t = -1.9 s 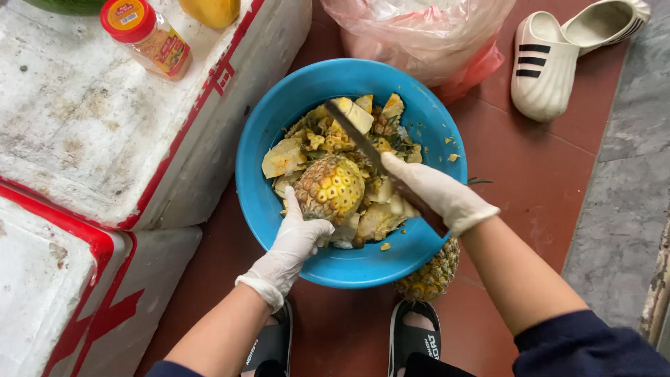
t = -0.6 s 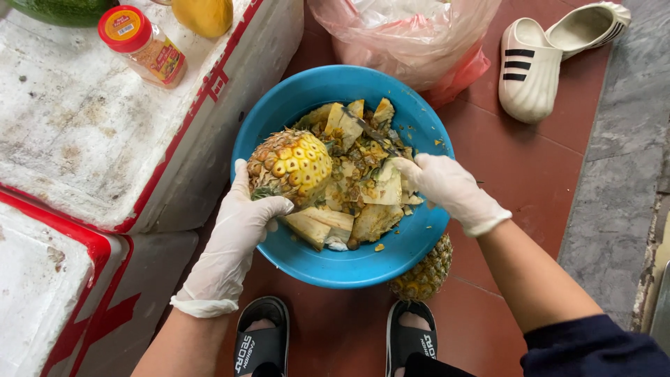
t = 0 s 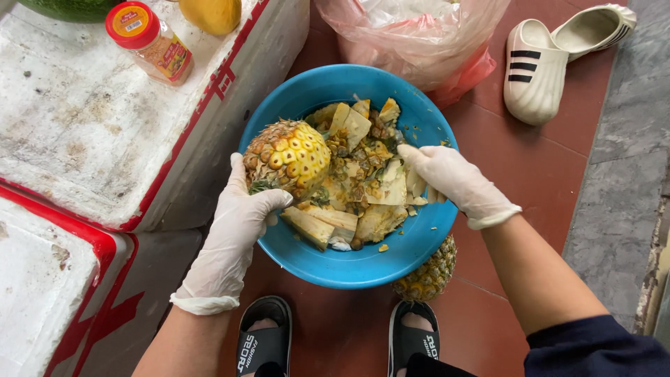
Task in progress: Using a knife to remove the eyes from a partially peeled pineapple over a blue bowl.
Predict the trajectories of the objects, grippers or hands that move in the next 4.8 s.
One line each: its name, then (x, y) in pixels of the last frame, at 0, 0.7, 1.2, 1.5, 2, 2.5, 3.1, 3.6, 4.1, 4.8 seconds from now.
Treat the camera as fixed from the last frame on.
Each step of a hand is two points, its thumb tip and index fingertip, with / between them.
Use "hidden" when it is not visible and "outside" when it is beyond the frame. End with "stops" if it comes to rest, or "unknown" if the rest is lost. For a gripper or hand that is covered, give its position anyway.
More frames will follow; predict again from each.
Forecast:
partially peeled pineapple: (287, 160) (334, 164) (334, 162) (333, 169) (330, 180) (332, 171) (329, 171) (330, 180) (330, 182) (329, 185)
knife with wooden handle: (394, 141) (361, 196) (342, 174) (354, 185) (362, 174) (357, 200) (363, 187) (367, 193) (352, 169) (365, 179)
left hand: (290, 194)/(242, 154) (334, 199)/(320, 189) (332, 203)/(286, 162) (333, 213)/(289, 166) (329, 218)/(293, 165) (336, 214)/(288, 172) (333, 212)/(287, 167) (328, 222)/(290, 172) stops
right hand: (397, 150)/(409, 184) (374, 218)/(398, 222) (347, 189)/(378, 197) (358, 200)/(383, 216) (365, 178)/(375, 201) (363, 218)/(391, 224) (368, 201)/(397, 214) (391, 209)/(381, 195) (351, 179)/(376, 191) (365, 187)/(388, 213)

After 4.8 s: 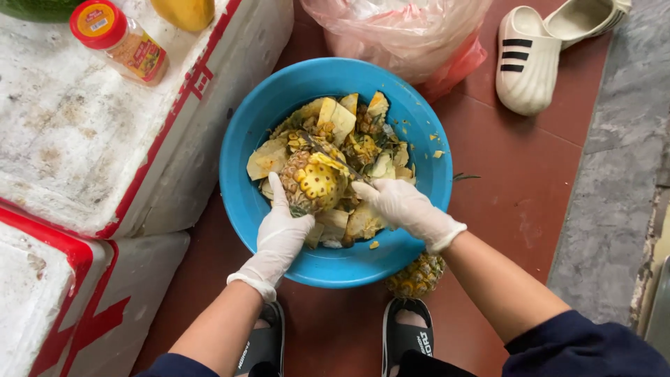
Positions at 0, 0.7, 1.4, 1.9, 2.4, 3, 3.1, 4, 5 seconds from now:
knife with wooden handle: (351, 174) (344, 162) (346, 177) (337, 179) (336, 184) (342, 170) (335, 157) (342, 172) (357, 191)
left hand: (317, 219)/(272, 173) (310, 219)/(269, 172) (307, 206)/(272, 180) (318, 205)/(276, 187) (320, 208)/(279, 188) (317, 207)/(277, 186) (316, 209)/(277, 187) (322, 218)/(278, 181) (321, 219)/(279, 181)
right hand: (349, 182)/(375, 207) (346, 170)/(362, 206) (358, 187)/(376, 215) (342, 200)/(373, 210) (343, 201)/(371, 212) (338, 185)/(366, 209) (336, 171)/(357, 200) (339, 189)/(371, 206) (363, 202)/(389, 217)

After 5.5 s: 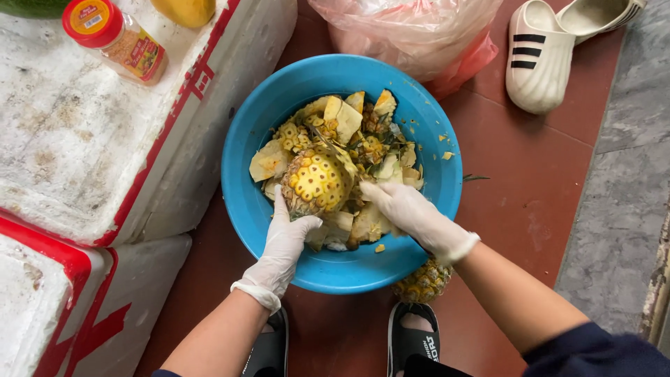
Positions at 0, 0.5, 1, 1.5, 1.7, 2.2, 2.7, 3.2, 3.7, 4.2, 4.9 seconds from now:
knife with wooden handle: (358, 176) (350, 156) (364, 176) (357, 202) (344, 184) (352, 187) (356, 177) (363, 169) (354, 208) (344, 198) (348, 189)
left hand: (316, 219)/(278, 186) (316, 218)/(279, 186) (314, 210)/(304, 196) (320, 203)/(315, 211) (324, 204)/(318, 213) (325, 203)/(321, 213) (322, 204)/(318, 214) (327, 211)/(309, 201) (318, 213)/(301, 210) (314, 213)/(299, 208) (308, 219)/(266, 172)
right hand: (359, 188)/(371, 206) (348, 166)/(361, 202) (382, 186)/(379, 225) (367, 224)/(394, 230) (351, 202)/(380, 212) (353, 202)/(384, 214) (358, 192)/(386, 209) (371, 183)/(392, 210) (368, 238)/(395, 235) (347, 215)/(378, 219) (384, 220)/(361, 205)

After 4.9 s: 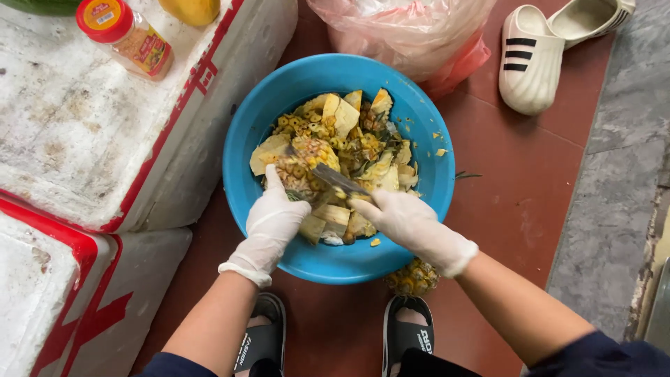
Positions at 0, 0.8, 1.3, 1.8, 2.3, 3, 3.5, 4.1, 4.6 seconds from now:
partially peeled pineapple: (308, 169) (315, 183) (320, 183) (324, 186) (315, 180) stops
knife with wooden handle: (345, 184) (335, 165) (356, 181) (347, 161) (383, 170) (354, 201) (348, 169) (342, 167) (357, 185)
left hand: (307, 212)/(267, 167) (309, 229)/(277, 174) (315, 230)/(283, 175) (319, 233)/(286, 178) (315, 223)/(276, 182) (315, 217)/(276, 179) (317, 224)/(278, 183) stops
right hand: (380, 214)/(359, 201) (339, 182)/(356, 197) (356, 197)/(381, 221) (347, 171)/(363, 204) (383, 147)/(372, 192) (365, 224)/(394, 228) (347, 178)/(362, 207) (330, 177)/(359, 196) (361, 199)/(390, 219)

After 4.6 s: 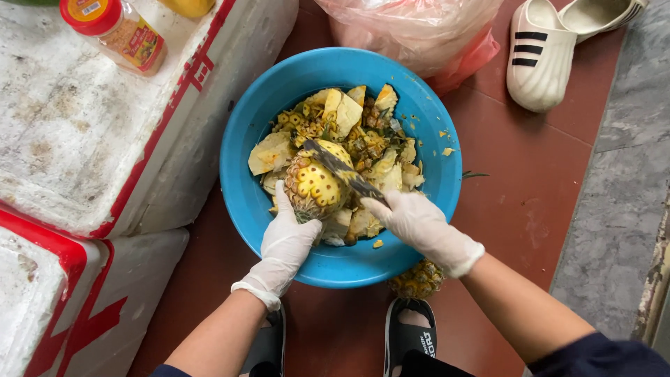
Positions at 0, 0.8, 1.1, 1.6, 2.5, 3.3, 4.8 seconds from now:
knife with wooden handle: (359, 184) (362, 165) (379, 164) (354, 201) (350, 193) (326, 171) (369, 169)
left hand: (319, 226)/(277, 180) (319, 226)/(278, 180) (319, 189)/(316, 195) (323, 191)/(282, 171) (331, 209)/(310, 189) (329, 217)/(280, 177) (320, 228)/(280, 176)
right hand: (363, 199)/(392, 219) (359, 163)/(362, 200) (380, 165)/(384, 204) (368, 223)/(399, 223) (365, 214)/(395, 217) (352, 207)/(345, 190) (366, 152)/(362, 201)

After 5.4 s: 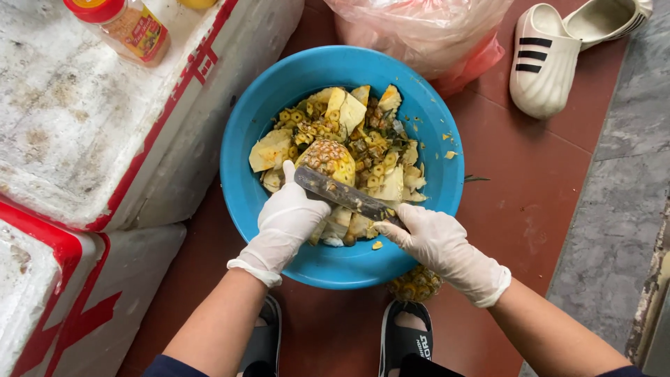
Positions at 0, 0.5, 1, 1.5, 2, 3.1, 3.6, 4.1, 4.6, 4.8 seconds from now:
partially peeled pineapple: (325, 170) (327, 171) (323, 172) (324, 182) (320, 188) (316, 181) (321, 177) (321, 168) (318, 165) (319, 163)
knife with wooden handle: (364, 203) (346, 186) (350, 185) (336, 157) (353, 178) (412, 190) (369, 194) (353, 200) (349, 191) (347, 187)
left hand: (330, 204)/(303, 184) (333, 214)/(307, 182) (320, 219)/(282, 165) (322, 224)/(286, 170) (314, 233)/(281, 175) (320, 218)/(284, 195) (320, 217)/(277, 174) (316, 195)/(290, 186) (318, 204)/(302, 194) (324, 204)/(296, 186)
right hand: (380, 229)/(404, 229) (351, 203)/(383, 211) (380, 221)/(368, 206) (337, 166)/(361, 197) (358, 196)/(381, 229) (402, 172)/(404, 213) (382, 210)/(400, 228) (366, 223)/(395, 224) (359, 210)/(391, 212) (356, 206)/(388, 209)

